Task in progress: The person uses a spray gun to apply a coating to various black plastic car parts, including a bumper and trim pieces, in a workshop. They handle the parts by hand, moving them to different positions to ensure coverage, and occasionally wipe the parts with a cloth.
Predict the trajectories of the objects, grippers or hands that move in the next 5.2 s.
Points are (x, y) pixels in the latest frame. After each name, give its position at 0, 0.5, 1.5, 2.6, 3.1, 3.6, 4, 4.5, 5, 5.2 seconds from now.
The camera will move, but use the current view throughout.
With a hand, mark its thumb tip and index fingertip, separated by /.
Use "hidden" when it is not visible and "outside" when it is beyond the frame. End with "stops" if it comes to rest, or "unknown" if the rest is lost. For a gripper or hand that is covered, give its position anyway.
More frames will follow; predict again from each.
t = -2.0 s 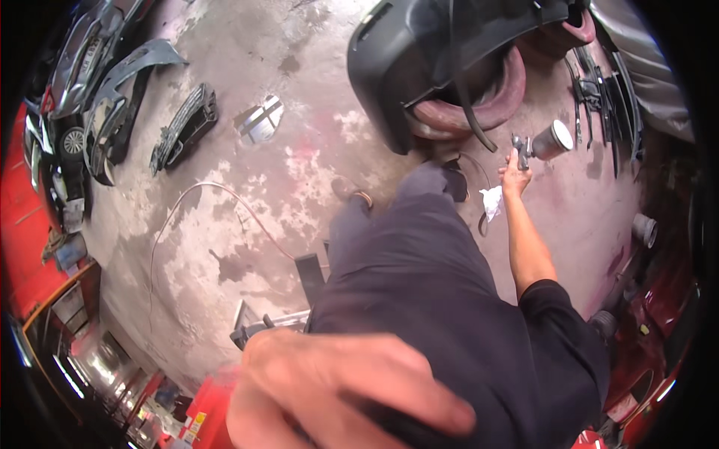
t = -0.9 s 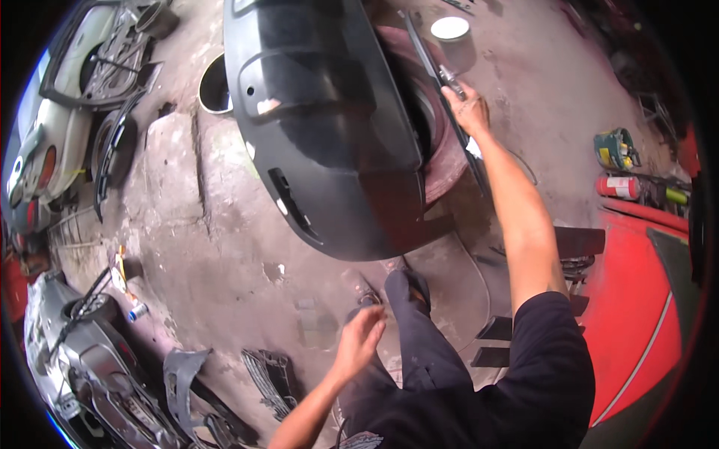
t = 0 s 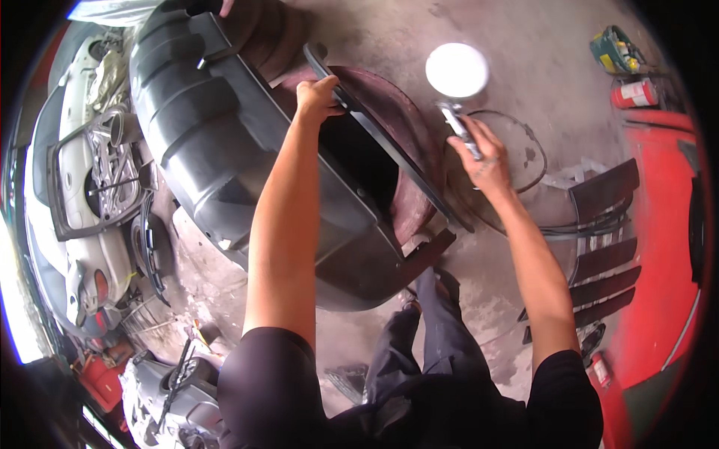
metal paint spray gun: (457, 101) (593, 222) (550, 331) (532, 335) (525, 353) (501, 363) (515, 310) (412, 292) (521, 231) (455, 317)
curved black fender trim: (376, 129) (277, 111) (189, 283) (178, 294) (205, 228) (220, 219) (236, 206) (249, 182) stops
long air hose: (535, 140) (515, 152) (490, 265) (442, 322) (442, 324) (433, 327) (441, 318) (482, 340) (509, 316) (486, 365)
left hand: (338, 79)/(336, 87) (296, 105)/(289, 111) (259, 217)/(259, 220) (228, 250)/(215, 238) (234, 207)/(217, 192) (220, 209)/(208, 198) (202, 211)/(202, 198) (309, 359)/(313, 349) (313, 371)/(316, 363) (330, 368)/(331, 355)
right hand: (453, 139)/(464, 117) (570, 247)/(570, 242) (509, 355)/(511, 338) (496, 359)/(495, 347) (490, 377)/(492, 364) (464, 379)/(461, 377) (471, 324)/(472, 314) (394, 327)/(400, 305) (489, 252)/(491, 242) (420, 346)/(427, 325)

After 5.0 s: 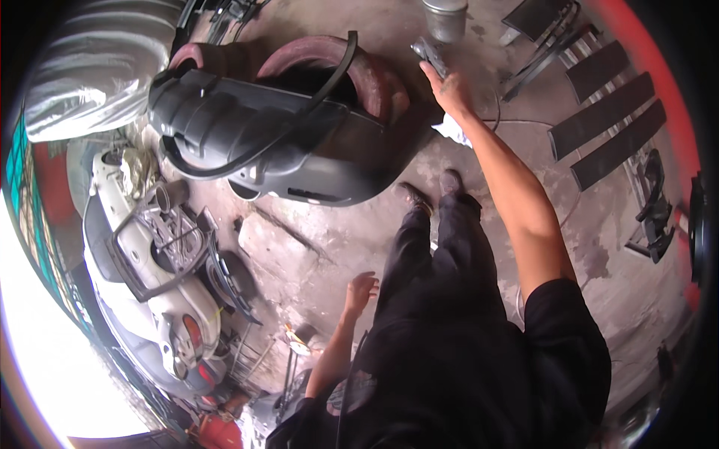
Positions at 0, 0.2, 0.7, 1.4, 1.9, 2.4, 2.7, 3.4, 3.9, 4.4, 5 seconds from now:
metal paint spray gun: (436, 43) (408, 107) (395, 234) (355, 177) (285, 203) (216, 214) (160, 218) (141, 182) (141, 188) (142, 178) (155, 220)
long air hose: (498, 118) (484, 147) (388, 303) (328, 290) (300, 299) (249, 283) (222, 273) (197, 247) (185, 232) (175, 210) (176, 205)
left hand: (372, 279)/(375, 273) (387, 270)/(385, 258) (404, 295)/(410, 284) (319, 304)/(318, 299) (290, 295)/(290, 294) (244, 267)/(248, 266) (233, 266)/(233, 265) (211, 249)/(213, 247) (199, 217)/(202, 215) (193, 196)/(194, 193) (189, 191)/(193, 187)
right hand: (420, 67)/(431, 69) (398, 145)/(402, 135) (370, 257)/(377, 253) (330, 192)/(345, 191) (277, 228)/(288, 223) (215, 229)/(224, 224) (168, 236)/(173, 228) (146, 199)/(153, 191) (144, 203)/(150, 197) (142, 186)/(152, 183) (156, 205)/(164, 208)

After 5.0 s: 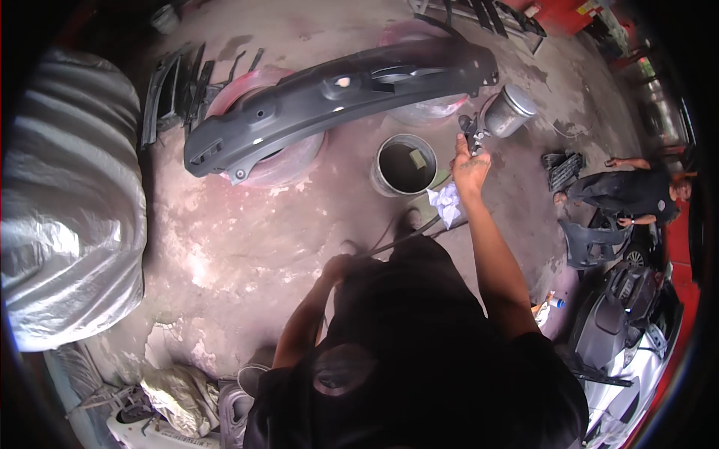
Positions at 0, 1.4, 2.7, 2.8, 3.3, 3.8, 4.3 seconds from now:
metal paint spray gun: (490, 123) (661, 214) (648, 141) (648, 139) (643, 111) (620, 62) (573, 55)
long air hose: (393, 244) (564, 267) (582, 149) (582, 146) (584, 120) (570, 77) (555, 56)
left hand: (352, 269)/(350, 263) (489, 231)/(487, 230) (539, 142)/(538, 143) (539, 139)/(539, 140) (549, 120)/(549, 121) (549, 97)/(545, 94) (537, 79)/(534, 82)
right hand: (456, 137)/(459, 145) (658, 231)/(646, 225) (647, 146)/(638, 151) (647, 145)/(638, 149) (643, 116)/(636, 123) (617, 66)/(614, 68) (573, 60)/(572, 59)

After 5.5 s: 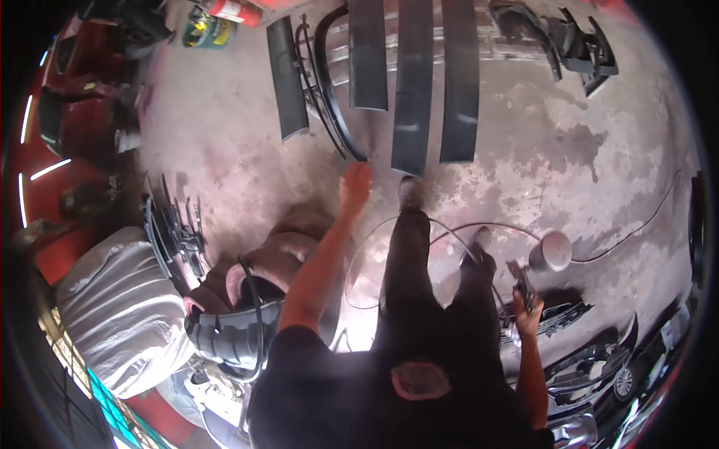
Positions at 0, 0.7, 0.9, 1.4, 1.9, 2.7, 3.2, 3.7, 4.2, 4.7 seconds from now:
metal paint spray gun: (534, 267) (497, 260) (499, 259) (506, 270) (567, 292) (645, 266) (668, 207) (662, 180) (651, 176) (650, 171)
curved black fender trim: (326, 90) (324, 77) (319, 79) (285, 99) (420, 83) (585, 118) (590, 94) (576, 88) (561, 79) (560, 81)
long air hose: (433, 222) (420, 195) (423, 194) (454, 218) (498, 273) (602, 232) (637, 177) (627, 149) (618, 128) (605, 125)
left hand: (363, 169)/(361, 164) (321, 71)/(313, 70) (316, 71)/(306, 70) (280, 69)/(271, 71) (477, 70)/(494, 54) (630, 139)/(629, 111) (630, 108)/(625, 85) (613, 99)/(606, 82) (592, 86)/(587, 71) (590, 86)/(586, 74)
right hand: (515, 292)/(517, 291) (478, 281)/(481, 268) (479, 281)/(480, 277) (487, 290)/(492, 283) (547, 308)/(539, 311) (632, 277)/(624, 280) (662, 220)/(656, 222) (660, 195)/(656, 197) (652, 184)/(647, 185) (651, 182)/(646, 183)

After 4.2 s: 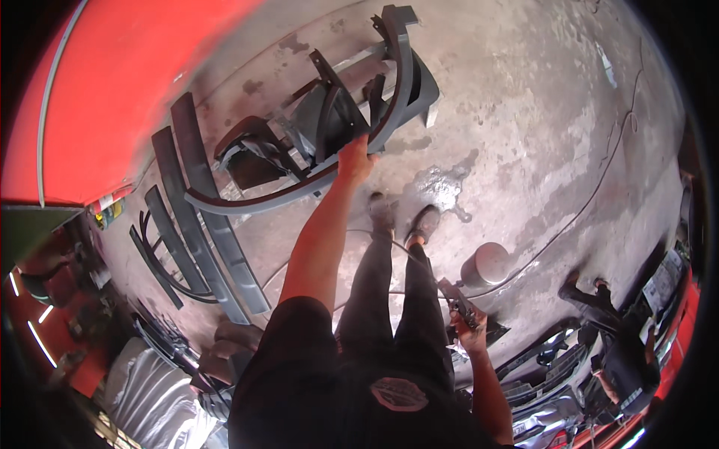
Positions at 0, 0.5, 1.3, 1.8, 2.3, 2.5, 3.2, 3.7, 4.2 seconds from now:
metal paint spray gun: (470, 286) (473, 275) (474, 272) (493, 237) (506, 90) (513, 76) (519, 21) (502, 23) (492, 92)
curved black fender trim: (337, 168) (347, 162) (351, 158) (340, 159) (336, 142) stops
long air hose: (393, 241) (377, 239) (390, 237) (406, 238) (402, 234) (442, 201) (481, 169) (472, 155) (420, 195)
left hand: (377, 157)/(367, 136) (382, 152)/(374, 134) (374, 146)/(374, 131) (364, 165)/(357, 142) (376, 299)/(373, 298) (406, 311)/(400, 309) (497, 243)/(487, 235) (494, 231)/(487, 226) (490, 272)/(486, 268)
right hand: (454, 311)/(453, 305) (459, 303)/(456, 298) (454, 299)/(456, 290) (476, 263)/(478, 246) (505, 119)/(501, 110) (513, 95)/(509, 87) (521, 37)/(515, 33) (515, 43)/(506, 36) (515, 117)/(508, 108)

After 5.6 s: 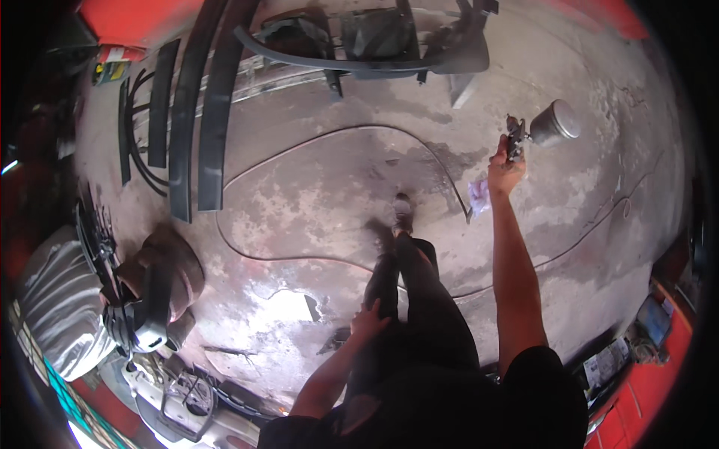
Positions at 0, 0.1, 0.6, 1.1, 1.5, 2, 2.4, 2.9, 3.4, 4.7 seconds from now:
metal paint spray gun: (530, 132) (493, 126) (405, 139) (253, 75) (208, 62) (309, 131) (208, 64) (454, 144) (364, 114) outside
long air hose: (264, 163) (256, 165) (229, 159) (171, 192) (167, 243) (181, 241) (169, 238) (222, 144) (249, 163) (575, 131)
left hand: (388, 321)/(376, 299) (384, 319)/(371, 297) (310, 316)/(295, 297) (254, 290)/(249, 271) (243, 288)/(242, 269) (244, 287)/(244, 270) (244, 287)/(243, 271) (260, 287)/(257, 271) (346, 281)/(340, 251) (559, 218)/(552, 217)
right hand: (498, 140)/(500, 144) (463, 141)/(462, 143) (372, 162)/(381, 155) (237, 101)/(245, 99) (194, 87)/(207, 82) (275, 133)/(293, 131) (197, 87)/(211, 85) (411, 144)/(422, 149) (354, 161)/(365, 146) (560, 1)/outside

